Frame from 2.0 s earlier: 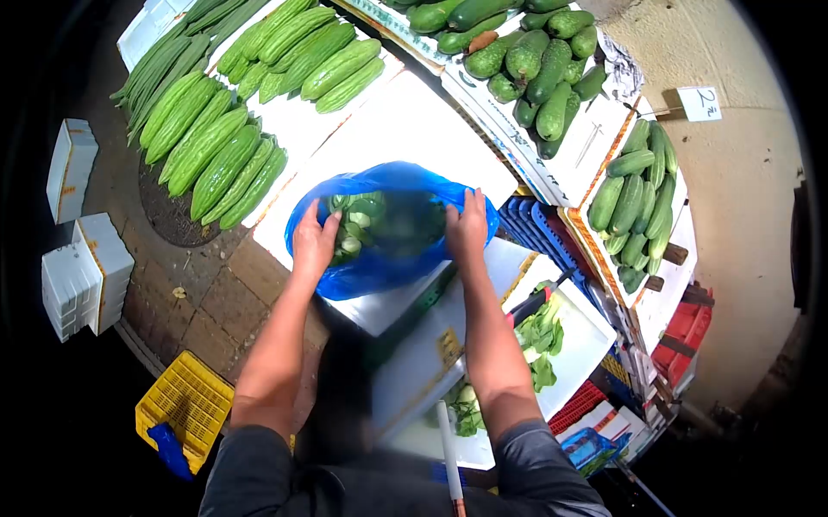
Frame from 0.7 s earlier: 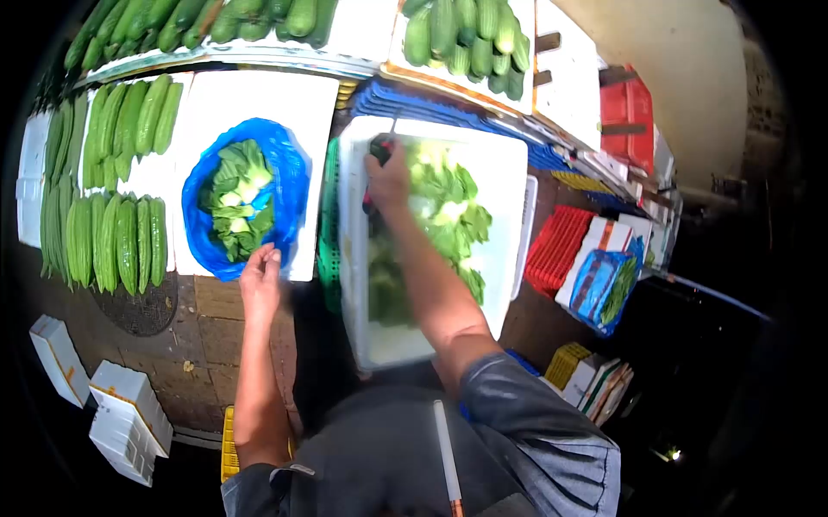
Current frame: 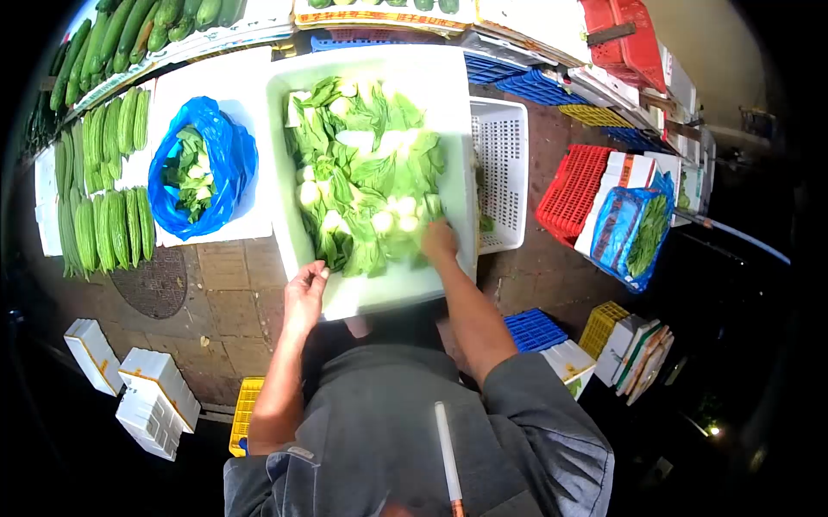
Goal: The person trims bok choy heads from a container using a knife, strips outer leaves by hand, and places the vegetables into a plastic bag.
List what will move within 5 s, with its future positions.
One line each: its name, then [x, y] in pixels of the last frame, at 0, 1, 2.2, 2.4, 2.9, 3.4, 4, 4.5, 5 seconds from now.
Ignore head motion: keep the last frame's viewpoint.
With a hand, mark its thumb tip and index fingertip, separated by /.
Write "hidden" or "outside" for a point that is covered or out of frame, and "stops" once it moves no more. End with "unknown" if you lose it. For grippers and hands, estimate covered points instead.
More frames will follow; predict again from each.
knife with red and black handle: hidden hidden hidden hidden [524, 274] hidden hidden [420, 306] [438, 306]
bok choy head: [430, 215] [448, 260] [480, 290] [481, 283] [459, 290] [420, 308] [417, 230] [398, 239] [409, 236]
left hand: [325, 272]/[323, 267] [446, 276]/[441, 237] [482, 304]/[488, 269] [480, 300]/[484, 262] [464, 250]/[477, 251] [446, 284]/[469, 291] [367, 262]/[394, 256] [382, 255]/[386, 261] [400, 250]/[399, 248]
right hand: [430, 229]/[437, 227] [490, 283]/[483, 260] [508, 305]/[508, 272] [516, 294]/[518, 265] [523, 266]/[516, 256] [459, 302]/[453, 266] [423, 266]/[427, 255] [414, 264]/[406, 258] [422, 261]/[416, 265]

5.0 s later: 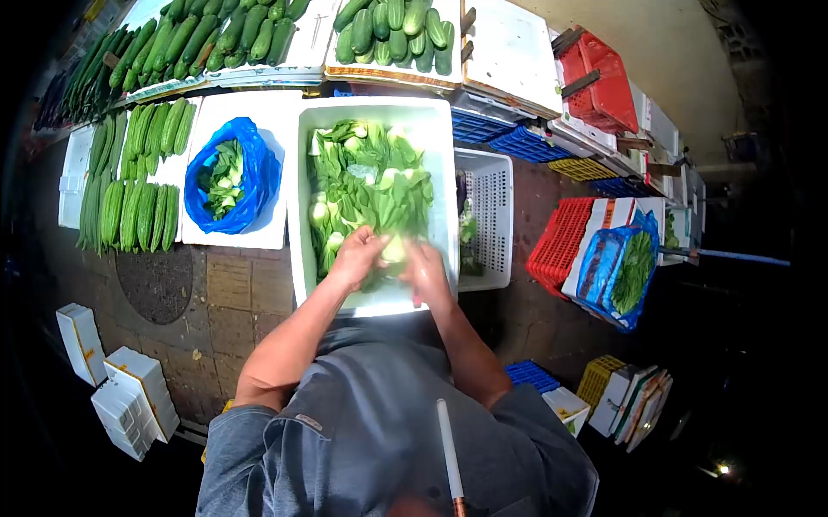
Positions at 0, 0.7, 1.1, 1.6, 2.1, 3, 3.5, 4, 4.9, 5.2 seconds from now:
knife with red and black handle: [417, 292] [418, 291] [462, 315] [449, 300] [450, 289] [450, 267] [434, 272] [400, 261] [385, 265] [368, 253]
bok choy head: [395, 226] [401, 227] [402, 220] [407, 219] [403, 212] [389, 235] [282, 200] [220, 165] stops
left hand: [386, 235]/[386, 237] [388, 236]/[387, 238] [381, 227]/[395, 228] [388, 233]/[382, 236] [404, 239]/[405, 243] [368, 218]/[382, 223] [287, 202]/[287, 199] [224, 181]/[213, 184] [205, 191]/[196, 209] [213, 199]/[209, 201]
right hand: [403, 245]/[400, 255] [406, 258]/[402, 253] [458, 282]/[456, 291] [443, 267]/[444, 260] [415, 248]/[416, 239] [465, 247]/[453, 247] [428, 252]/[425, 260] [391, 245]/[393, 248] [376, 245]/[381, 248] [360, 219]/[365, 217]

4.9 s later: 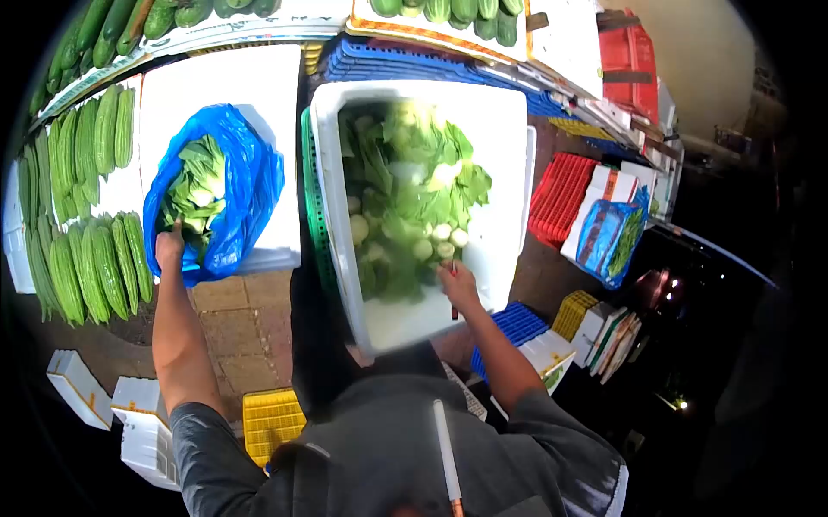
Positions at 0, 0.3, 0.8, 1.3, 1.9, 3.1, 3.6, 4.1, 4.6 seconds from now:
knife with red and black handle: [453, 292] [433, 282] [397, 264] [359, 245] hidden [558, 333] [563, 340] [563, 329] [563, 321]
bok choy head: hidden hidden hidden hidden [405, 266] [524, 325] [528, 331] [530, 330] [536, 317]
left hand: [179, 218]/[172, 241] [202, 240]/[193, 239] [274, 322]/[268, 316] [332, 338]/[326, 331] [394, 276]/[388, 272] [540, 330]/[549, 312] [544, 339]/[552, 321] [545, 337]/[553, 323] [549, 328]/[555, 311]
right hand: [440, 270]/[441, 270] [420, 242]/[422, 236] [359, 241]/[357, 217] [370, 260]/[366, 232] [405, 252]/[406, 243] [558, 343]/[567, 310] [564, 349]/[571, 321] [565, 340]/[567, 316] [566, 332]/[565, 310]

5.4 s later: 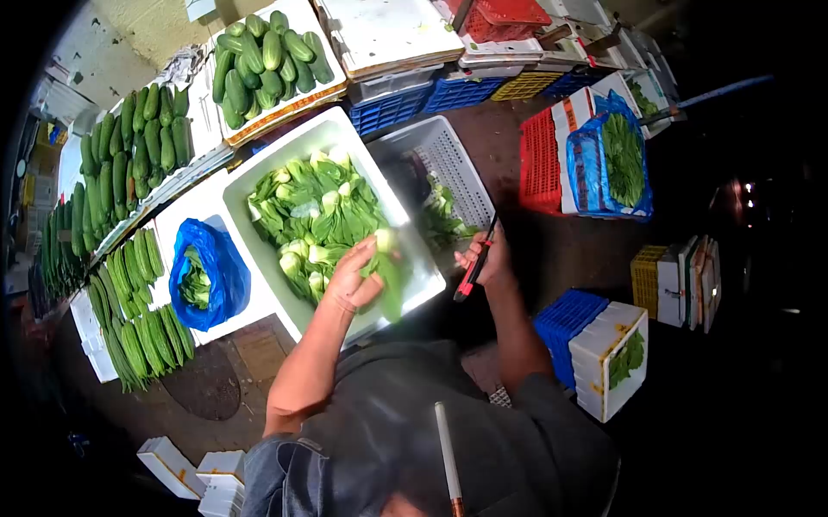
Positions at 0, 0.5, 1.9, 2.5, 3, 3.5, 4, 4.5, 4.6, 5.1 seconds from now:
knife with red and black handle: [477, 260] [461, 251] [444, 253] [365, 282] [309, 255] [317, 260] [330, 266] [355, 278] [365, 286] [398, 276]
bok choy head: [386, 265] [363, 261] [275, 256] [190, 269] [190, 269] [190, 269] hidden hidden hidden hidden
bok choy head: hidden hidden hidden hidden [318, 242] [287, 285] [309, 280] [341, 279] [352, 279] [375, 275]
left hand: [373, 243]/[390, 234] [354, 242]/[373, 241] [259, 256]/[264, 253] [197, 310]/[205, 316] [255, 362]/[259, 363] [276, 303]/[264, 280] [314, 294]/[302, 266] [354, 289]/[331, 257] [362, 291]/[341, 259] [386, 287]/[372, 258]
right hand: [501, 221]/[479, 238] [454, 222]/[446, 219] [454, 214]/[448, 220] [344, 259]/[349, 255] [311, 265]/[310, 246] [289, 287]/[287, 261] [302, 278]/[310, 259] [367, 286]/[359, 243] [377, 297]/[365, 249] [409, 283]/[390, 247]

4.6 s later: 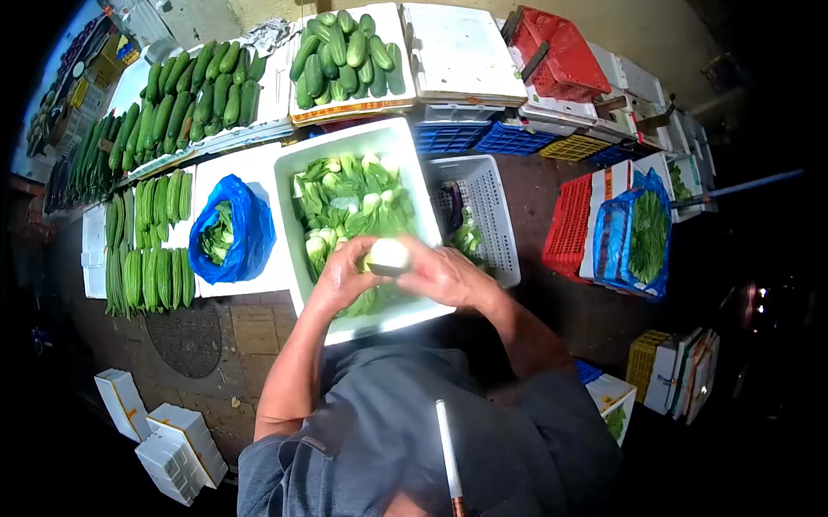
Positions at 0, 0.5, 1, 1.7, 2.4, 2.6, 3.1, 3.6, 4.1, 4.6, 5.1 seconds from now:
knife with red and black handle: [395, 271] [426, 272] [440, 273] [479, 295] [503, 308] [508, 305] [485, 297] [462, 289] [410, 272] [368, 274] [350, 288]
bok choy head: [382, 265] [403, 269] [415, 273] [423, 277] [457, 271] [460, 266] [429, 229] [447, 213] [373, 213] [184, 242] [199, 226]
left hand: [388, 279]/[377, 245] [410, 282]/[405, 252] [423, 290]/[423, 258] [424, 292]/[436, 269] [465, 282]/[471, 266] [468, 277]/[469, 248] [435, 269]/[438, 265] [433, 257]/[426, 242] [374, 241]/[375, 237] [190, 249]/[190, 247] [194, 231]/[190, 228]
right hand: [404, 282]/[404, 240] [434, 280]/[426, 246] [450, 287]/[432, 253] [462, 287]/[443, 259] [498, 269]/[487, 275] [482, 269]/[483, 248] [454, 265]/[473, 234] [474, 250]/[457, 248] [406, 252]/[394, 255] [352, 255]/[356, 259] [333, 266]/[340, 265]

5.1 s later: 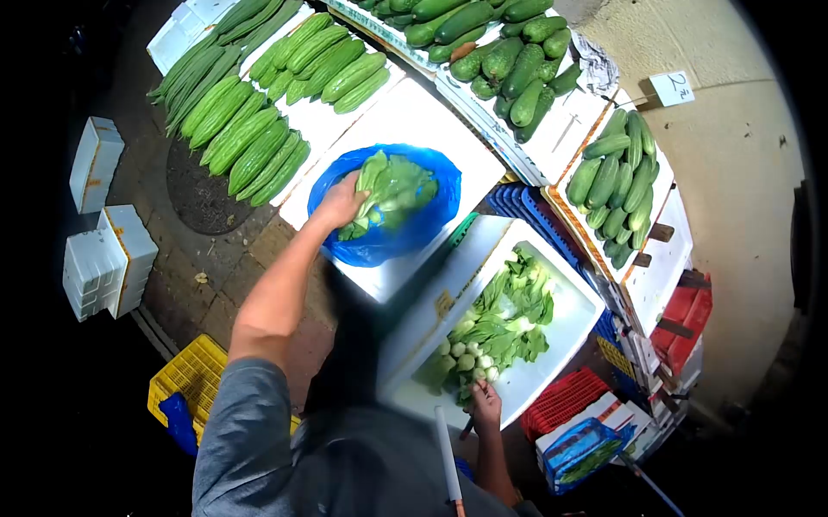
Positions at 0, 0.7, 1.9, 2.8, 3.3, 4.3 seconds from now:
knife with red and black handle: [472, 416] hidden [461, 318] hidden hidden [546, 473]
large bok choy head: hidden hidden [458, 331] [519, 432] [533, 468] [552, 478]
left hand: [368, 192]/[361, 174] [380, 221]/[381, 218] [395, 313]/[388, 301] [521, 444]/[534, 410] [529, 482]/[547, 453] [549, 490]/[564, 464]
right hand: [476, 387]/[474, 381] [453, 397]/[456, 393] [449, 323]/[466, 317] [540, 447]/[546, 425] [538, 487]/[554, 458] [559, 467]/[557, 451]

